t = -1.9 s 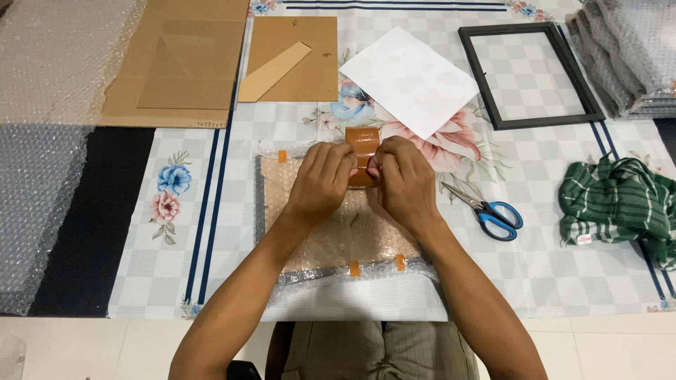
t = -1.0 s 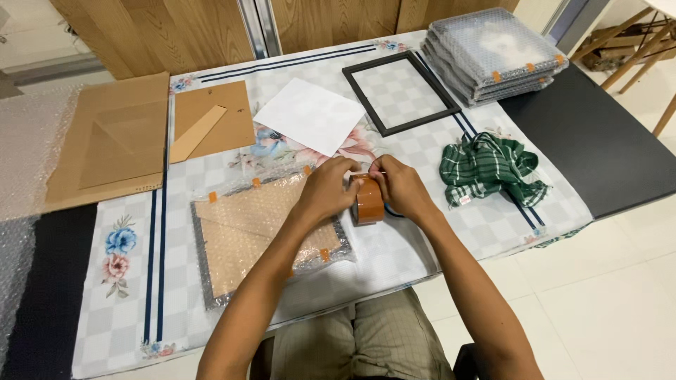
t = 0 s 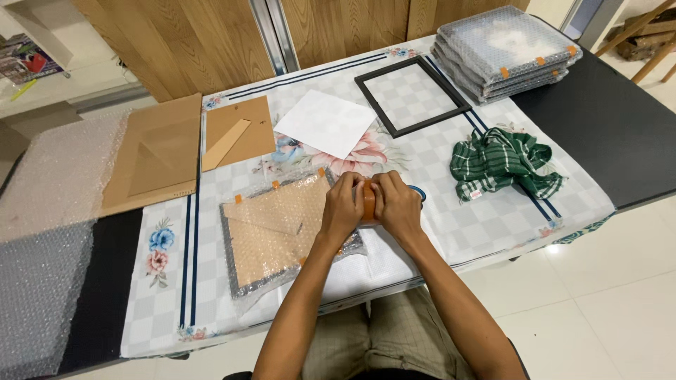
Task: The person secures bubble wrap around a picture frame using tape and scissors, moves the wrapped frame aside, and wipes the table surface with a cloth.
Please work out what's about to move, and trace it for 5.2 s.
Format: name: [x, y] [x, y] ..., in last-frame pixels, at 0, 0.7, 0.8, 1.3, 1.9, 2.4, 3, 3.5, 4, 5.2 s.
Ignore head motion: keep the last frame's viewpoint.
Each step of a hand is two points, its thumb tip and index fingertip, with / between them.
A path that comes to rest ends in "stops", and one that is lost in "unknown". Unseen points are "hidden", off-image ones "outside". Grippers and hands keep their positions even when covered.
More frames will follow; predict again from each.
brown packing tape roll: [368, 203] [371, 203] [370, 202] [391, 218] [374, 201] [383, 205] [382, 208] stops
blue-handled scissors: [416, 193] [397, 194] [397, 195] [436, 184] [390, 215] [427, 208] [424, 190] stops
left hand: [361, 182]/[362, 183] [363, 180]/[361, 180] [362, 179]/[361, 179] [369, 196]/[372, 193] [362, 178]/[363, 179] [370, 180]/[369, 181] [372, 191]/[375, 182] [375, 185]/[375, 183] stops
right hand: [373, 182]/[374, 185] [405, 199]/[405, 193] [409, 202]/[410, 193] [435, 206]/[434, 187] [368, 226]/[383, 214] [414, 220]/[421, 196] [437, 204]/[427, 191] [435, 200]/[426, 189] [436, 194]/[424, 184] [437, 195]/[424, 187]

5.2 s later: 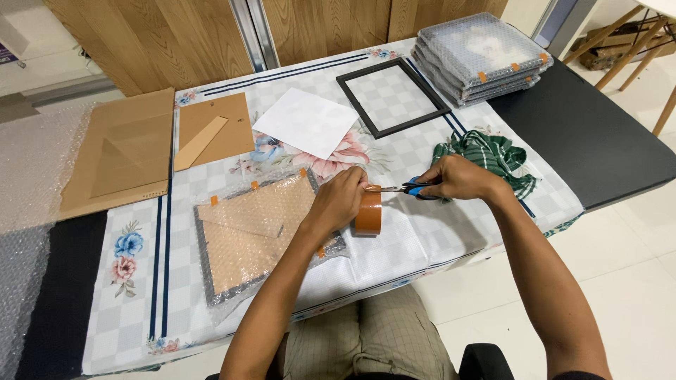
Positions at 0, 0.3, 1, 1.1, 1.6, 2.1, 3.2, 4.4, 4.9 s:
brown packing tape roll: [368, 212] [370, 211] [371, 212] [371, 212] [371, 210] [371, 209] [364, 202] [385, 193] [392, 188]
blue-handled scissors: [406, 189] [407, 191] [400, 187] [400, 188] [402, 187] [399, 186] [386, 203] [382, 175] [415, 225]
small piece of brown tape: hidden hidden hidden hidden hidden hidden [347, 161] [370, 197] [371, 198]
left hand: [365, 186]/[361, 187] [364, 184]/[361, 185] [366, 184]/[364, 184] [366, 184]/[364, 184] [365, 183]/[364, 183] [366, 183]/[365, 183] [344, 173]/[344, 162] [367, 203]/[366, 197] [359, 194]/[364, 197]
right hand: [422, 197]/[409, 188] [420, 203]/[410, 187] [412, 200]/[401, 185] [412, 199]/[400, 184] [414, 197]/[402, 182] [414, 196]/[401, 184] [371, 214]/[379, 203] [385, 191]/[395, 172] [409, 242]/[418, 239]

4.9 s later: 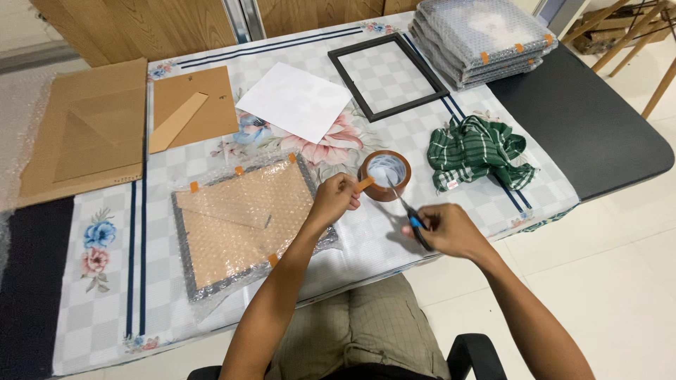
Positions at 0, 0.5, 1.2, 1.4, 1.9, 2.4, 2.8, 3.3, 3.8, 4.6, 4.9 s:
blue-handled scissors: [411, 215] [396, 217] [389, 210] [389, 210] [390, 209] [389, 208] [383, 214] [379, 214] stops
small piece of brown tape: [363, 185] [365, 184] [363, 187] [363, 187] [364, 187] [362, 186] [348, 180] [322, 193] hidden hidden hidden
left hand: [352, 180]/[357, 184] [357, 187]/[361, 190] [355, 189]/[361, 192] [355, 189]/[361, 192] [356, 189]/[362, 191] [355, 189]/[361, 191] [343, 182]/[349, 182] [315, 194]/[322, 194] [203, 291]/[195, 283] [194, 312]/[195, 306] [201, 309]/[196, 300]
right hand: [404, 233]/[412, 230] [385, 221]/[397, 239] [379, 216]/[391, 230] [378, 215]/[391, 228] [378, 214]/[392, 228] [378, 216]/[391, 229] [390, 229]/[403, 226] [326, 200]/[326, 185] [207, 291]/[218, 282] [209, 300]/[199, 285] [209, 293]/[195, 277]

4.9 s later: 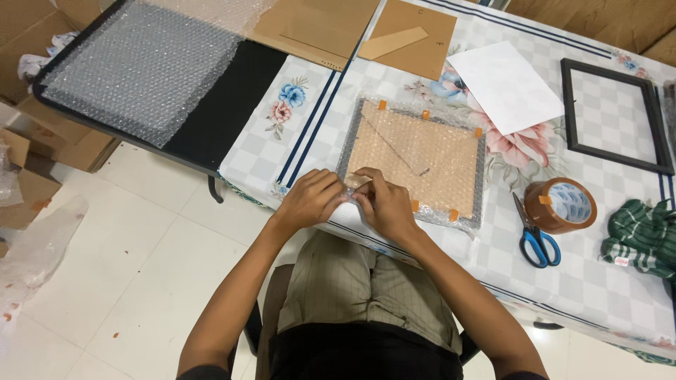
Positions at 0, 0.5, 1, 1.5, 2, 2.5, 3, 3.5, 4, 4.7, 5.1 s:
left hand: [350, 202]/[344, 193] [345, 183]/[341, 188] [343, 179]/[340, 185] [344, 178]/[340, 185] [343, 179]/[341, 185] [343, 182]/[342, 171] [341, 179]/[340, 175] [330, 154]/[332, 156] [365, 173]/[363, 172] [413, 162]/[417, 150] [410, 164]/[412, 137]
right hand: [356, 195]/[358, 175] [353, 187]/[356, 185] [352, 187]/[354, 187] [357, 178]/[359, 183] [351, 183]/[356, 184] [354, 181]/[356, 183] [350, 182]/[354, 181] [390, 176]/[390, 173] [457, 190]/[459, 187] [423, 165]/[430, 148] [413, 167]/[428, 140]

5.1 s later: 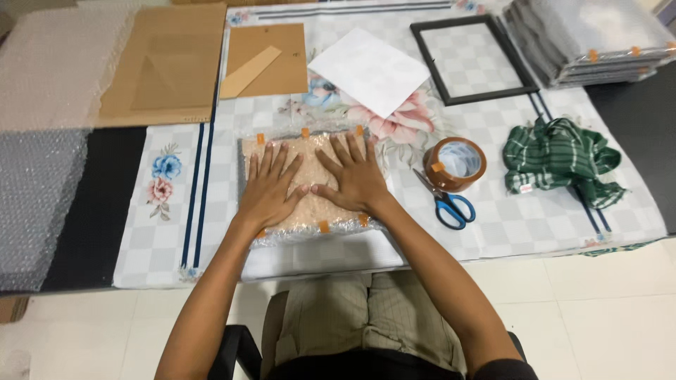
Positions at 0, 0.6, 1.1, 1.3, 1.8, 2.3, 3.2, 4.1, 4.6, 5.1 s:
bubble-wrapped picture frame: [312, 185] [312, 183] [306, 123] [305, 158] [308, 178] [306, 180] [311, 172] [312, 127] [329, 104] [367, 104]
left hand: [308, 187]/[301, 158] [245, 181]/[239, 180] [225, 147]/[216, 125] [220, 159]/[216, 142] [231, 183]/[241, 183] [322, 237]/[313, 193] [247, 157]/[240, 154] [257, 166]/[265, 160] [290, 168]/[287, 159] [266, 173]/[260, 150]
right hand: [310, 191]/[317, 155] [373, 171]/[379, 162] [386, 129]/[402, 115] [393, 141]/[398, 125] [379, 162]/[378, 167] [324, 209]/[333, 167] [367, 182]/[379, 167] [460, 140]/[454, 138] [383, 150]/[405, 141] [430, 133]/[440, 124]

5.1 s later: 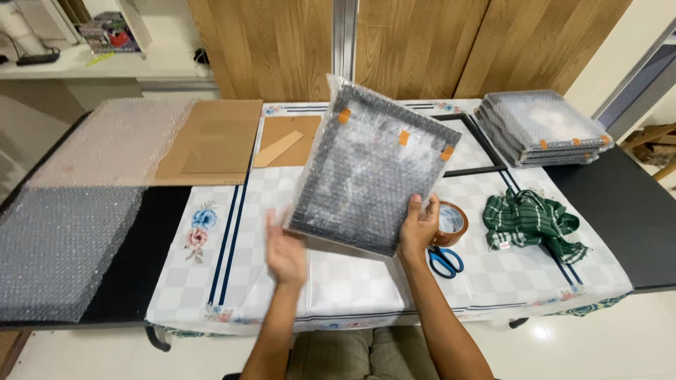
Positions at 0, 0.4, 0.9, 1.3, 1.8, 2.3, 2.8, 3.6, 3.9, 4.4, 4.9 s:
bubble-wrapped picture frame: [373, 171] [381, 178] [406, 183] [441, 173] [493, 113] [529, 113] [553, 103] [542, 119] [539, 117] [562, 122] [562, 122]
left hand: [293, 219]/[288, 202] [324, 196]/[330, 185] [335, 198]/[344, 189] [376, 185]/[379, 180] [436, 119]/[438, 119] [480, 117]/[476, 126] [515, 96]/[501, 105] [525, 109]/[505, 116] [527, 108]/[506, 112] [454, 142]/[456, 139] [392, 207]/[391, 207]
right hand: [421, 193]/[429, 188] [430, 198]/[436, 190] [459, 206]/[470, 181] [493, 191]/[514, 167] [550, 112]/[563, 97] [590, 100]/[597, 90] [609, 87]/[615, 81] [582, 110]/[586, 105] [583, 108]/[585, 105] [494, 150]/[497, 132] [424, 217]/[426, 202]

